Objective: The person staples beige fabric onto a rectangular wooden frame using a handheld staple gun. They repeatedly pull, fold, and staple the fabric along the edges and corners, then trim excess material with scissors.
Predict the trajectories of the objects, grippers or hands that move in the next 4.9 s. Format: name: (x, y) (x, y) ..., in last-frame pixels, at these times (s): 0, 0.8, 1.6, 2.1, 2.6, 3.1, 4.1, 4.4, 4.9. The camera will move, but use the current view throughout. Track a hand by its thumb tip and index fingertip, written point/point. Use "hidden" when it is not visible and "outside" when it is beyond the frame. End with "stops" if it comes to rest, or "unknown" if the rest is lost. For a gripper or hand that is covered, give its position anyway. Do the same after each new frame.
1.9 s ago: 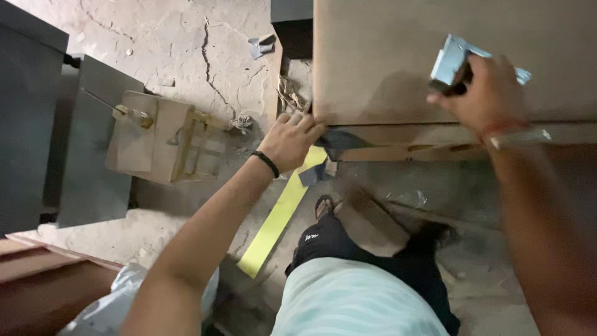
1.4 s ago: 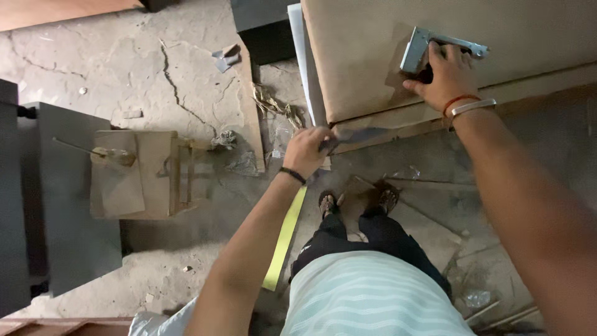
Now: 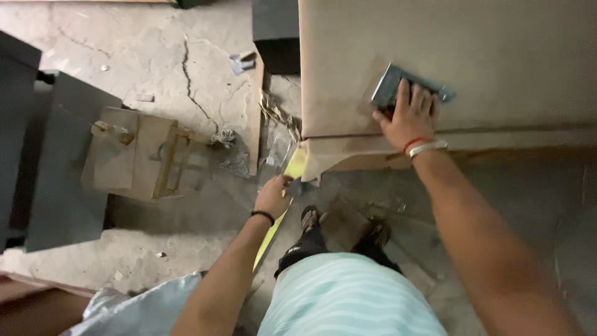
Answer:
metal staple gun: (399, 90) (526, 64) (533, 93) (533, 93) (533, 93) (533, 93) (522, 74) outside (533, 173)
beige fabric: (448, 107) (448, 107) (576, 113) outside outside (581, 107) (566, 88) (557, 91) (577, 96)
left hand: (290, 191)/(290, 177) (358, 168)/(356, 151) (486, 156)/(501, 137) outside (592, 158)/outside (594, 157)/outside (585, 151)/outside (555, 143)/(584, 123) (572, 136)/outside
right hand: (375, 115)/(406, 81) (474, 97)/(507, 59) (556, 158)/(580, 152) outside (594, 169)/(580, 171) (562, 151)/(564, 142) (513, 114)/(503, 82) outside (546, 146)/(517, 141)

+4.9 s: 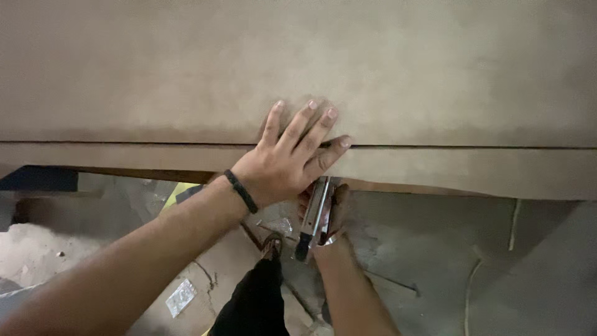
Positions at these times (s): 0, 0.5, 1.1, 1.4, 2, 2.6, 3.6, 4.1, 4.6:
metal staple gun: (317, 213) (326, 212) (524, 223) (539, 257) (508, 198) (462, 222) (372, 216) (428, 234) outside
beige fabric: (308, 107) (294, 108) (414, 91) (450, 103) (456, 98) (444, 105) (338, 110) (398, 85) outside
left hand: (326, 165)/(346, 137) (320, 168)/(342, 142) (429, 183)/(455, 163) (519, 200)/(566, 159) (493, 184)/(550, 157) (475, 170)/(532, 145) (334, 159)/(374, 147) (377, 190)/(410, 150) outside
right hand: (353, 175)/(323, 166) (351, 156)/(319, 143) (532, 226)/(508, 206) (498, 222)/(500, 217) (515, 208)/(486, 185) (488, 193)/(458, 195) (385, 183)/(358, 192) (447, 222)/(411, 216) outside

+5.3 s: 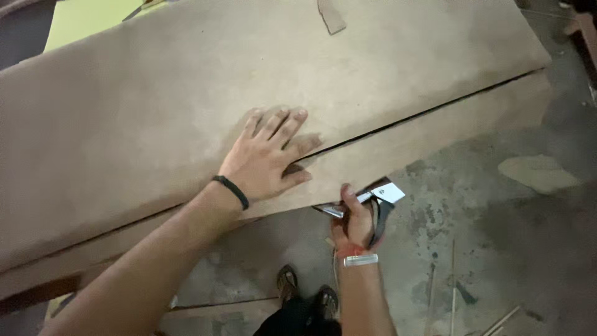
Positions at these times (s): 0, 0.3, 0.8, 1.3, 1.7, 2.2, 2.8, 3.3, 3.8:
metal staple gun: (368, 200) (351, 175) (339, 208) (324, 198) (296, 219) (262, 218) (385, 242) (460, 226) (474, 164)
beige fabric: (252, 131) (254, 130) (251, 126) (236, 140) (205, 151) (163, 169) (280, 123) (331, 97) (321, 98)
left hand: (311, 176)/(322, 135) (323, 188)/(339, 144) (304, 174)/(319, 147) (297, 173)/(313, 148) (227, 200)/(240, 169) (232, 197)/(240, 170) (362, 180)/(371, 134) (469, 124)/(504, 79) (454, 120)/(454, 108)
right hand: (346, 187)/(349, 179) (328, 170)/(340, 150) (357, 212)/(333, 205) (326, 174)/(305, 180) (312, 212)/(287, 201) (262, 189)/(263, 208) (394, 245)/(381, 243) (455, 231)/(449, 219) (456, 175)/(459, 172)

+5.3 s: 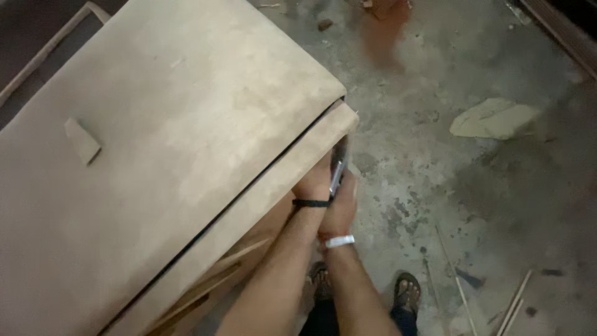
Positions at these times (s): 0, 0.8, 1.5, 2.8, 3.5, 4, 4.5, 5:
metal staple gun: (338, 173) (327, 166) (319, 162) (345, 163) (358, 160) (347, 187) (324, 187) (324, 184)
beige fabric: (149, 187) (150, 168) (141, 165) (117, 203) (123, 197) (112, 216) (113, 211) (107, 215)
left hand: (331, 147)/(318, 143) (325, 163)/(316, 159) (307, 157)/(293, 149) (335, 138)/(338, 123) (343, 135)/(347, 84) (315, 128)/(325, 96) (307, 135)/(307, 86) (304, 129)/(304, 92)
right hand: (318, 177)/(338, 169) (304, 158)/(319, 155) (314, 162)/(324, 161) (367, 146)/(341, 129) (337, 134)/(341, 121) (351, 196)/(341, 181) (341, 157)/(318, 162) (321, 144)/(296, 150)

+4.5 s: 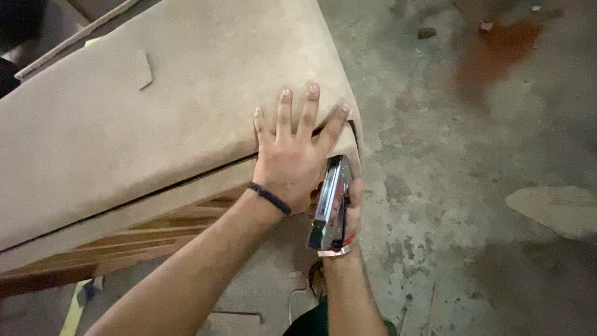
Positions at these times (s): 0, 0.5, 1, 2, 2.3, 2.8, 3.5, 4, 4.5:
metal staple gun: (330, 203) (329, 201) (324, 225) (254, 232) (261, 226) (388, 283) (383, 292) outside outside
beige fabric: (159, 135) (154, 137) (146, 147) (149, 158) (163, 160) (165, 155) stops
left hand: (327, 150)/(344, 103) (327, 144)/(340, 108) (284, 195)/(297, 144) (202, 196)/(216, 175) (212, 198)/(224, 174) (237, 208)/(247, 169) (235, 227)/(254, 165) (250, 190)/(264, 162) (262, 191)/(279, 163)
right hand: (362, 183)/(335, 177) (345, 161)/(318, 157) (345, 216)/(325, 204) (276, 211)/(257, 210) (273, 195)/(260, 203) (395, 253)/(380, 264) (379, 299)/(375, 289) outside outside

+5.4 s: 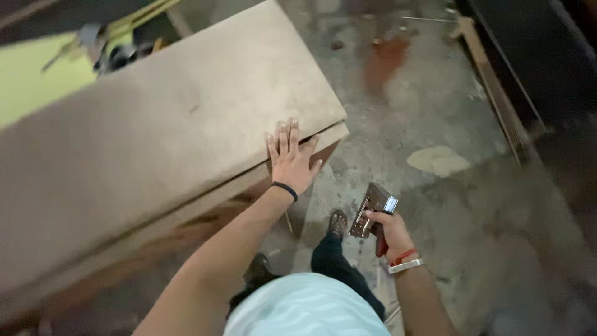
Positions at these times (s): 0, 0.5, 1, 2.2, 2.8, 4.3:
metal staple gun: (374, 211) (339, 136) (252, 184) (53, 238) outside outside
left hand: (318, 163)/(315, 138) (241, 187)/(230, 168) (163, 232)/(146, 212) (49, 292)/outside outside outside
right hand: (371, 213)/(368, 206) (342, 148)/(331, 142) (258, 194)/(250, 186) (68, 242)/(75, 236) outside outside

